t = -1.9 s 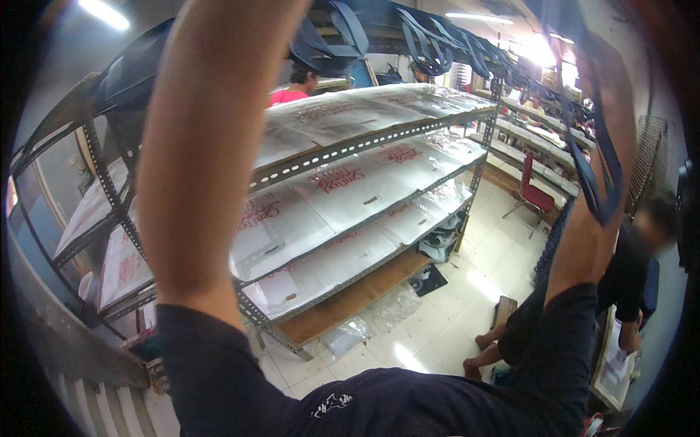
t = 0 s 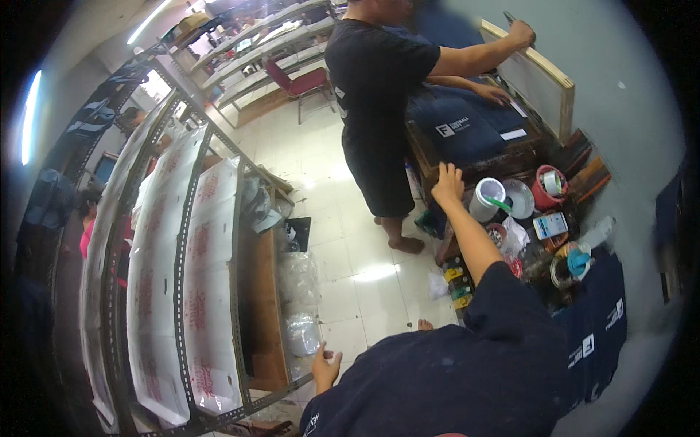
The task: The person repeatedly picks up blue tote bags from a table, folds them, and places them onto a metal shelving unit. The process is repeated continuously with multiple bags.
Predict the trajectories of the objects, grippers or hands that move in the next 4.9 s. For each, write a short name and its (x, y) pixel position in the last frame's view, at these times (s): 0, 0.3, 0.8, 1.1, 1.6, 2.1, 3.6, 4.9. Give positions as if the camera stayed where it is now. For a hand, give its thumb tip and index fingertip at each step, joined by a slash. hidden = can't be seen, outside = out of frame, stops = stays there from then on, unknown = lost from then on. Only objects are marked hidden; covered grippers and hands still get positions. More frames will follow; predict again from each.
navy tote bag with white logo: (465, 123) (456, 126) (470, 99) (384, 132) (99, 169) hidden hidden hidden
left hand: (332, 353)/(317, 344) (327, 362)/(312, 356) (293, 232)/(288, 218) (292, 236)/(349, 176) (60, 193)/(52, 171) unknown
right hand: (437, 185)/(441, 166) (457, 161)/(457, 159) (488, 38)/(485, 33) (377, 3)/(347, 5) (252, 132)/(207, 132) unknown

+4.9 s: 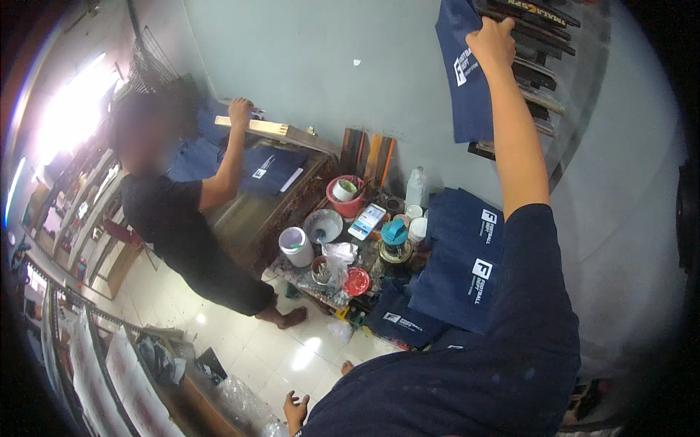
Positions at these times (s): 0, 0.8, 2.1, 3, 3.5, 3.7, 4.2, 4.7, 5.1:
navy tote bag with white logo: (465, 71) (436, 75) (532, 219) hidden hidden hidden hidden hidden hidden
navy tote bag with white logo: (268, 169) (268, 169) (268, 169) (268, 169) (268, 169) (268, 169) (250, 219) (219, 255) (292, 257)
small black cloth: hidden (477, 230) (492, 124) (513, 125) (507, 124) stops
left hand: (309, 397)/(292, 392) (307, 373)/(293, 364) (474, 136)/(486, 120) (513, 151)/(501, 122) (508, 158)/(500, 121) (510, 192)/(520, 143) (244, 253)/(252, 269) (174, 241)/(181, 238) (281, 273)/(248, 276)
right hand: (476, 33)/(483, 18) (428, 20)/(421, 11) (548, 247)/(545, 230) (491, 263)/(488, 254) (486, 270)/(485, 265) (491, 274)/(489, 265) (484, 291)/(487, 280) (430, 315)/(430, 308) (372, 355)/(339, 343)

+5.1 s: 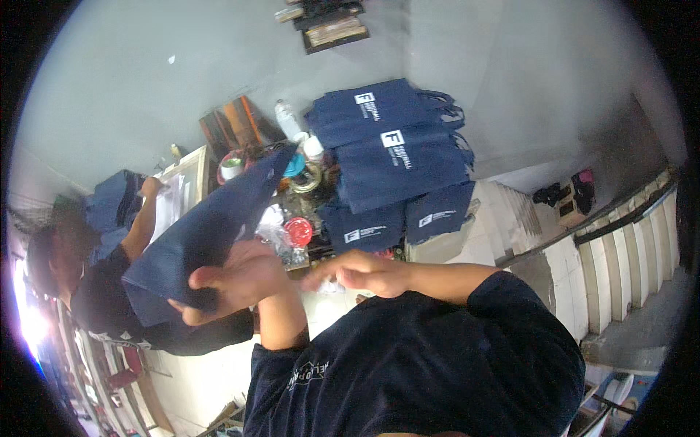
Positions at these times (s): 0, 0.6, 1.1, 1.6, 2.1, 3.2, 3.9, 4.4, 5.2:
navy tote bag with white logo: hidden hidden (470, 160) (470, 160) (463, 123) hidden hidden hidden hidden
navy tote bag with white logo: (202, 240) (526, 160) (546, 179) (512, 167) (469, 182) hidden hidden hidden hidden
navy tote bag with white logo: hidden hidden hidden hidden hidden hidden (191, 260) (177, 275) (358, 281)
left hand: (203, 261)/(179, 286) (412, 215)/(460, 182) (528, 188)/(530, 173) (465, 179)/(450, 187) (454, 139)/(451, 143) (471, 203)/(456, 201) (360, 312)/(360, 310) (192, 279)/(200, 279) (314, 249)/(313, 227)
right hand: (338, 270)/(310, 286) (594, 163)/(586, 128) (546, 182)/(557, 160) (513, 158)/(516, 154) (459, 183)/(460, 179) (441, 193)/(438, 189) (480, 194)/(476, 186) (521, 252)/(522, 250) (370, 177)/(361, 163)

